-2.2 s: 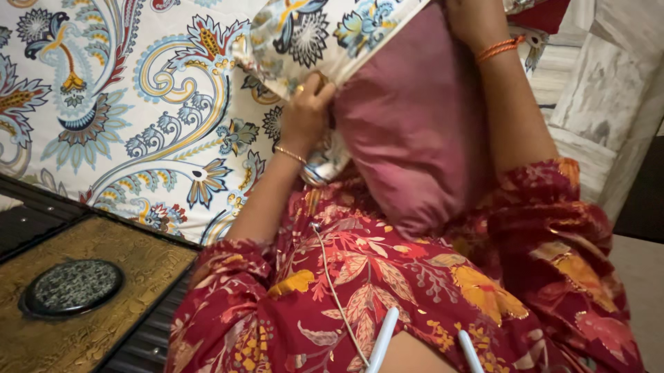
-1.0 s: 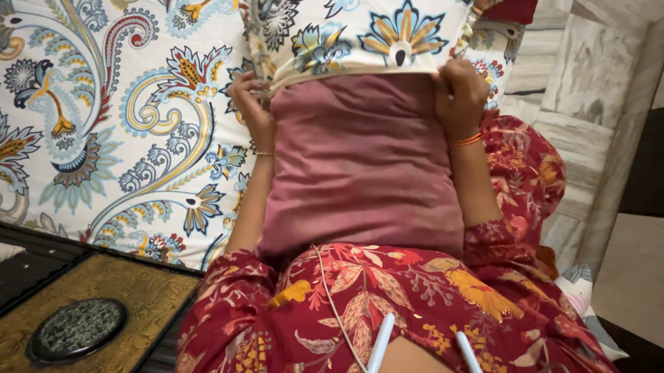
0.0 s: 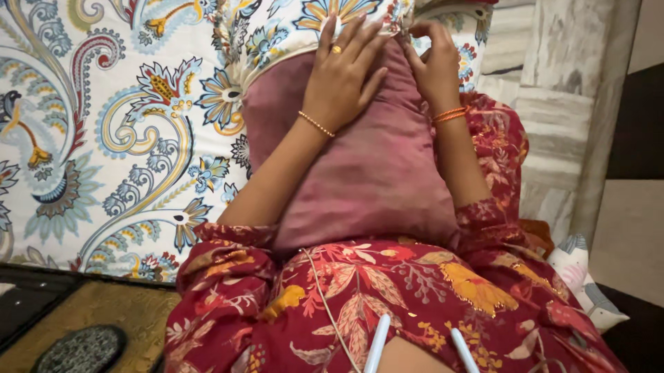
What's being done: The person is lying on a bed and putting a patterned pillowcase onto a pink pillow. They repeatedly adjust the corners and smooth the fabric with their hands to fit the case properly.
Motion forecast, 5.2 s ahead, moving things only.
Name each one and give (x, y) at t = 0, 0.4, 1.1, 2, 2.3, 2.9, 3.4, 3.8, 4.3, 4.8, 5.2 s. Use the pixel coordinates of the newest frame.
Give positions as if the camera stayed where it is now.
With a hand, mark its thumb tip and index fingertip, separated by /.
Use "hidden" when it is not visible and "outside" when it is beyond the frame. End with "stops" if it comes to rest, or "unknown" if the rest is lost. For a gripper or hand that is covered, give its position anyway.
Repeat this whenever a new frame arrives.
white floral pillowcase: (309, 23) (311, 22) (314, 25) (299, 27) (305, 26) (312, 29) (313, 33) (333, 41) (331, 34) stops
left hand: (384, 71)/(382, 39) (387, 95)/(401, 68) (382, 90)/(368, 49) (364, 71)/(364, 58) (360, 70)/(351, 50) (336, 68)/(333, 46) (257, 73)/(255, 52) (263, 92)/(263, 88) (274, 82)/(283, 70) (291, 83)/(297, 75) (296, 88)/(298, 81)
right hand: (404, 43)/(414, 30) (405, 41)/(410, 30) (400, 60)/(406, 51) (366, 47)/(365, 31) (372, 51)/(371, 49) (360, 81)/(368, 73) (378, 66)/(387, 67) (409, 88)/(415, 95) (403, 72)/(405, 62) (348, 68)/(348, 63) (351, 74)/(353, 71)

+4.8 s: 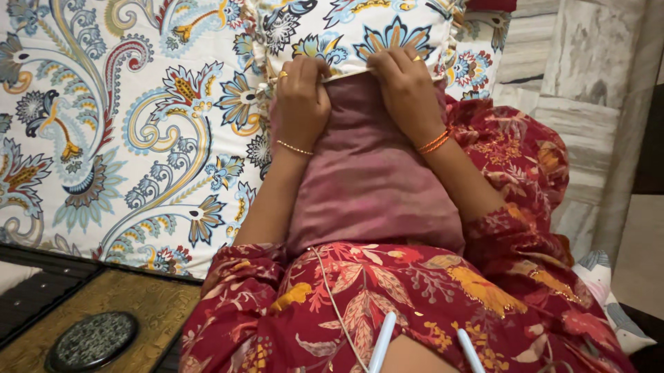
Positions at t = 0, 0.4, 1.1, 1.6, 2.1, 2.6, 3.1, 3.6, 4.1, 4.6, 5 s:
white floral pillowcase: (355, 33) (356, 35) (354, 33) (354, 33) (353, 34) (352, 35) (352, 34) (354, 44) (358, 52) (356, 34) (358, 31)
left hand: (316, 81)/(322, 73) (321, 86)/(323, 79) (340, 79)/(325, 72) (337, 78)/(322, 72) (338, 81)/(323, 74) (332, 87)/(321, 75) (329, 78)/(325, 69) (346, 109)/(331, 94) (340, 112)/(338, 118) (296, 84)/(308, 67) (270, 88)/(272, 64)
right hand: (373, 67)/(374, 62) (376, 74)/(377, 70) (362, 91)/(368, 77) (363, 88)/(371, 78) (368, 85)/(375, 78) (370, 82)/(378, 74) (380, 74)/(387, 71) (369, 102)/(379, 86) (380, 110)/(387, 117) (422, 66)/(423, 67) (450, 64)/(458, 59)

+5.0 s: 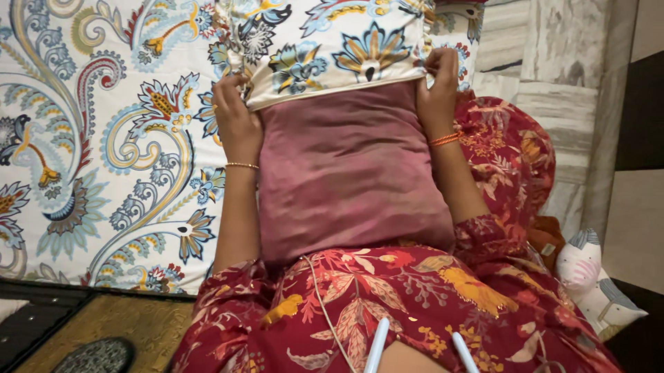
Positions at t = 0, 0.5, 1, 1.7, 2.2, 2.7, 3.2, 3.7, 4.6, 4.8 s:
white floral pillowcase: (327, 44) (328, 39) (313, 46) (316, 44) (309, 41) (311, 42) (309, 41) (309, 39) (318, 41) (350, 41)
left hand: (244, 105)/(243, 82) (275, 107)/(282, 58) (390, 118)/(382, 72) (377, 113)/(363, 83) (368, 104)/(366, 91) (370, 102)/(356, 81) (361, 96)/(355, 81) (307, 93)/(289, 73) (339, 84)/(333, 80) (372, 112)/(368, 103)
right hand: (421, 69)/(429, 65) (410, 60)/(406, 45) (393, 73)/(394, 55) (397, 107)/(397, 91) (397, 85)/(398, 64) (378, 76)/(374, 68) (373, 95)/(375, 86) (351, 136)/(335, 109) (381, 143)/(375, 101) (375, 151)/(375, 116)

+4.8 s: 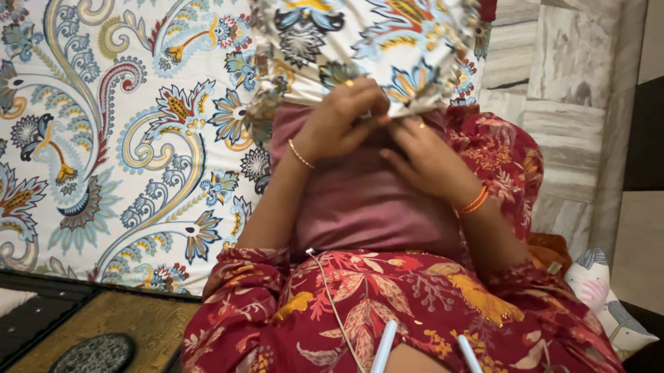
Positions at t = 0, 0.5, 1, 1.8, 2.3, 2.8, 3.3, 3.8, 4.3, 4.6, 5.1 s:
pink pillow: (368, 140) (372, 133) (364, 128) (364, 132) (366, 127) (372, 125) (372, 126) (373, 125) (374, 126) (374, 121) (368, 127)
white floral pillowcase: (363, 50) (367, 47) (363, 49) (360, 52) (364, 47) (368, 41) (368, 39) (374, 44) (378, 42) (374, 40) (367, 45)
left hand: (383, 117)/(378, 109) (361, 91)/(372, 70) (278, 91)/(262, 62) (288, 117)/(278, 81) (361, 90)/(352, 51) (368, 98)/(370, 57) (362, 92)/(362, 76) (351, 99)/(348, 95) (357, 107)/(354, 103) (350, 92)/(347, 85) (272, 51)/(275, 61)
right hand: (384, 156)/(385, 122) (375, 119)/(380, 87) (362, 120)/(372, 83) (324, 115)/(324, 104) (326, 120)/(322, 100) (383, 95)/(395, 76) (420, 88)/(427, 82) (415, 98)/(414, 95) (405, 101)/(415, 107) (402, 107)/(416, 94) (462, 54)/(459, 51)

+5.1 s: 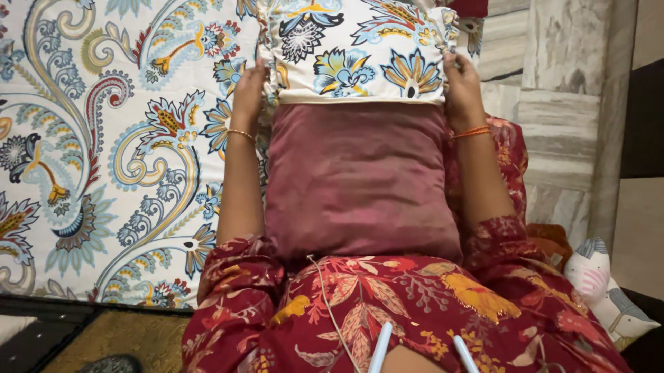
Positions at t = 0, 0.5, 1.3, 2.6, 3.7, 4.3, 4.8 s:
left hand: (260, 63)/(264, 72) (241, 78)/(248, 81) (273, 68)/(262, 57) (327, 60)/(319, 58) (357, 101)/(346, 80) (354, 108)/(351, 89) (351, 107)/(349, 90)
right hand: (449, 57)/(446, 53) (457, 61)/(454, 57) (452, 65)/(442, 62) (376, 72)/(382, 64) (380, 74)/(387, 72) (363, 115)/(370, 89) (365, 104)/(372, 99)

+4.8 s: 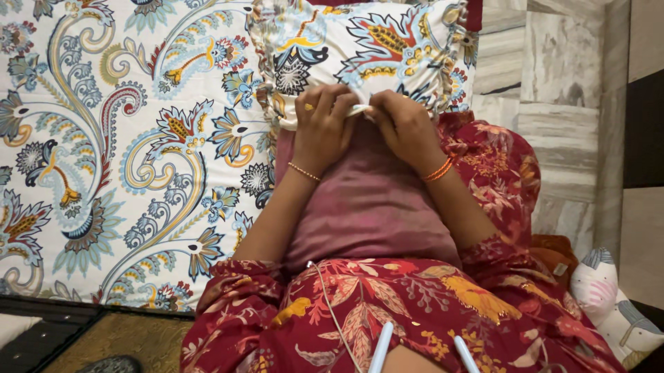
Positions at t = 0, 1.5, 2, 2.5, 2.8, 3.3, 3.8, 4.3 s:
pink pillow: (366, 140) (368, 147) (361, 146) (361, 143) (360, 145) (360, 149) (356, 153) (352, 153)
white floral pillowcase: (361, 60) (350, 68) (345, 70) (346, 65) (343, 68) (341, 69) (340, 82) (340, 83)
left hand: (356, 114)/(354, 97) (379, 97)/(376, 90) (381, 119)/(378, 91) (322, 99)/(340, 72) (300, 128)/(321, 104) (303, 133)/(315, 116) (317, 150)/(327, 138) (319, 149)/(329, 137)
right hand: (370, 111)/(376, 106) (397, 100)/(398, 88) (427, 101)/(419, 80) (433, 123)/(425, 78) (430, 119)/(420, 94) (408, 114)/(413, 110) (411, 134)/(417, 134) (427, 125)/(431, 124)

